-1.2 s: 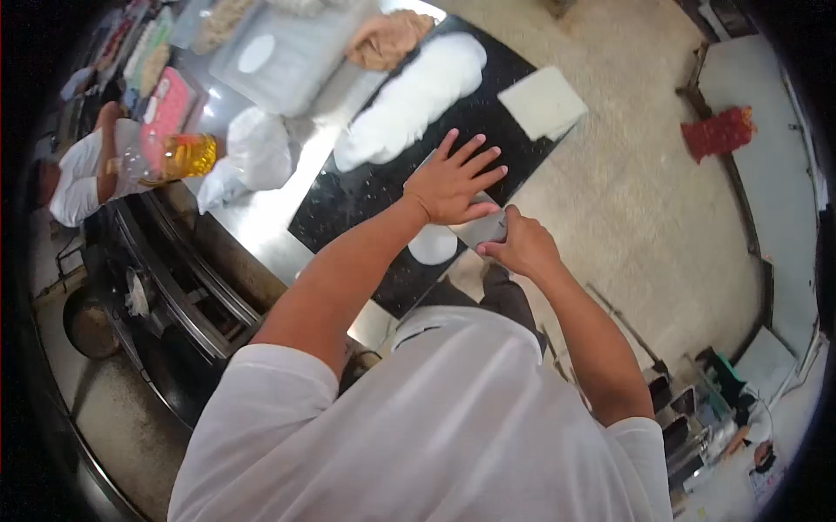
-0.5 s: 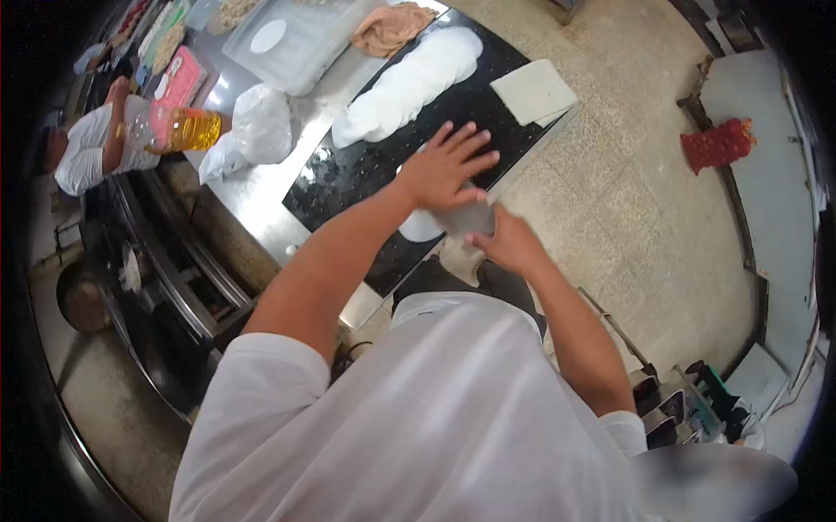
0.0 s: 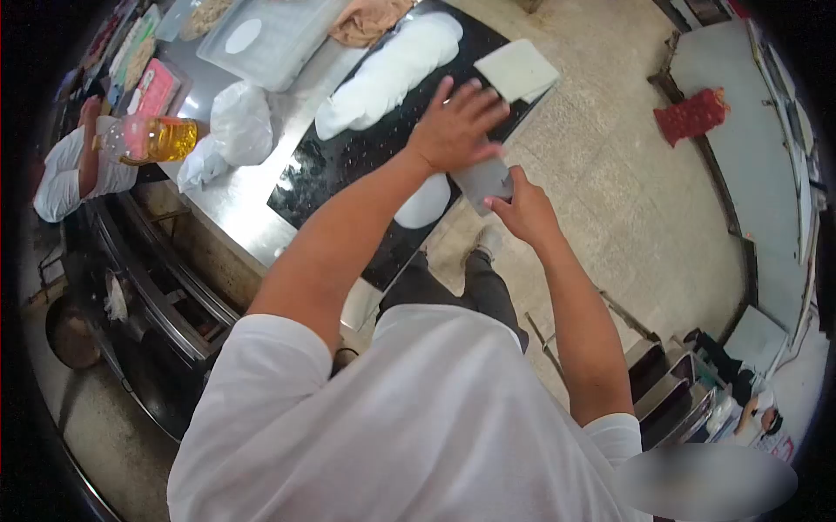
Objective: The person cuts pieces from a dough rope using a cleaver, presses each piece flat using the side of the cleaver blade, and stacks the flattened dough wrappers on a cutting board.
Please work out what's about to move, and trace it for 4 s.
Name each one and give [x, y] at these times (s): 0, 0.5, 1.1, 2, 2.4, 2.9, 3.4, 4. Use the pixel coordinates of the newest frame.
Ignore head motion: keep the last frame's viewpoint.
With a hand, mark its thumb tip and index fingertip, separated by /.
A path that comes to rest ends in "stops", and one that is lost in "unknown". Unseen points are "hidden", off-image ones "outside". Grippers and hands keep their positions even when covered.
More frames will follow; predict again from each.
steel cleaver: [482, 181] [489, 205] [469, 188] [438, 162] [401, 156] [393, 156] [391, 150] [391, 150]
round white dough wrapper: [422, 202] [406, 194] [411, 185] [339, 73] [304, 113] [372, 94] [480, 68] [592, 35]
left hand: [499, 151]/[505, 109] [424, 182]/[415, 161] [425, 201]/[412, 177] [351, 94]/[345, 89] [291, 115]/[293, 95] [343, 91]/[358, 80] [453, 60]/[463, 56] [570, 22]/[574, 21]
right hand: [488, 203]/[512, 184] [499, 257]/[514, 247] [512, 214]/[515, 200] [463, 150]/[476, 142] [436, 128]/[421, 121] [449, 102]/[434, 89] [536, 91]/[528, 87] [599, 30]/[591, 33]

